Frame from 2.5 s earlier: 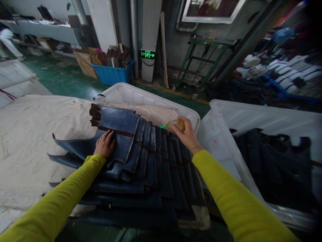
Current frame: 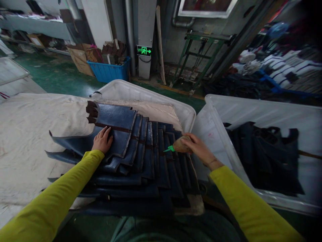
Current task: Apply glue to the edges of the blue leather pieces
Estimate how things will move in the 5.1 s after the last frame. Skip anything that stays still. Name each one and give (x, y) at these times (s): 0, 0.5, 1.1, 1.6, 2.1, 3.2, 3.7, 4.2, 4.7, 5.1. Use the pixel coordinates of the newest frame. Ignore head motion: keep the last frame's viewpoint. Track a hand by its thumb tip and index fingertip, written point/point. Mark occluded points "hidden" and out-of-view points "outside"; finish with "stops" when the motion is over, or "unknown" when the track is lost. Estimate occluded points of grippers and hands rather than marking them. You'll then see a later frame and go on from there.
glue squeeze bottle with green nozzle: (181, 145) (182, 147) (184, 158) (188, 173) (189, 177) (185, 162) (184, 153) (183, 146) (180, 141) (177, 134)
right hand: (182, 139)/(181, 136) (184, 143)/(183, 138) (185, 155)/(184, 148) (190, 166)/(186, 159) (192, 172)/(188, 163) (186, 164)/(186, 153) (186, 156)/(188, 145) (185, 147)/(186, 139) (181, 142)/(182, 134) (178, 134)/(180, 127)

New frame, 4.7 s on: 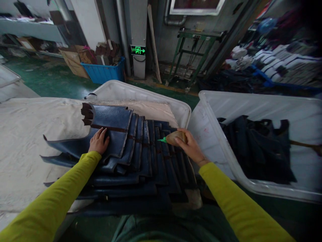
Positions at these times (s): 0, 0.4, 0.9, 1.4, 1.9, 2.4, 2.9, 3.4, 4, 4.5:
glue squeeze bottle with green nozzle: (175, 138) (172, 131) (173, 129) (181, 132) (179, 132) (182, 138) (186, 148) (189, 154) (196, 171) (202, 179)
right hand: (176, 139)/(177, 131) (173, 131)/(175, 124) (174, 129)/(176, 122) (182, 128)/(183, 124) (181, 128)/(181, 124) (184, 133)/(184, 130) (189, 144)/(188, 141) (192, 150)/(190, 144) (197, 164)/(193, 158) (203, 174)/(197, 165)

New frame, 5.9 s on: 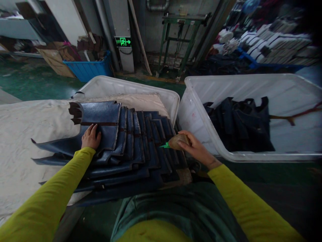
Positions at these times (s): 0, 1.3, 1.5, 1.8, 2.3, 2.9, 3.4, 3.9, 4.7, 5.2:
glue squeeze bottle with green nozzle: (178, 142) (171, 127) (167, 122) (165, 118) (169, 125) (176, 116) (176, 119) (193, 134) (204, 169) (212, 215)
right hand: (179, 143)/(179, 134) (172, 126)/(173, 119) (169, 122)/(170, 116) (166, 117)/(168, 111) (170, 120)/(169, 117) (178, 111)/(180, 108) (176, 114)/(177, 111) (198, 129)/(193, 128) (213, 162)/(196, 158) (221, 159)/(225, 146)

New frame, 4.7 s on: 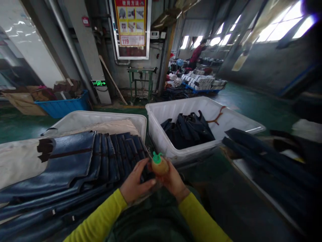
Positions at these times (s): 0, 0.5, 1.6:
glue squeeze bottle with green nozzle: (159, 166) (163, 196) (164, 208)
left hand: (151, 179)/(148, 159) (167, 202)/(165, 184) (165, 213)/(165, 193)
right hand: (163, 159)/(153, 160) (166, 155)/(167, 145) (202, 154)/(207, 154)

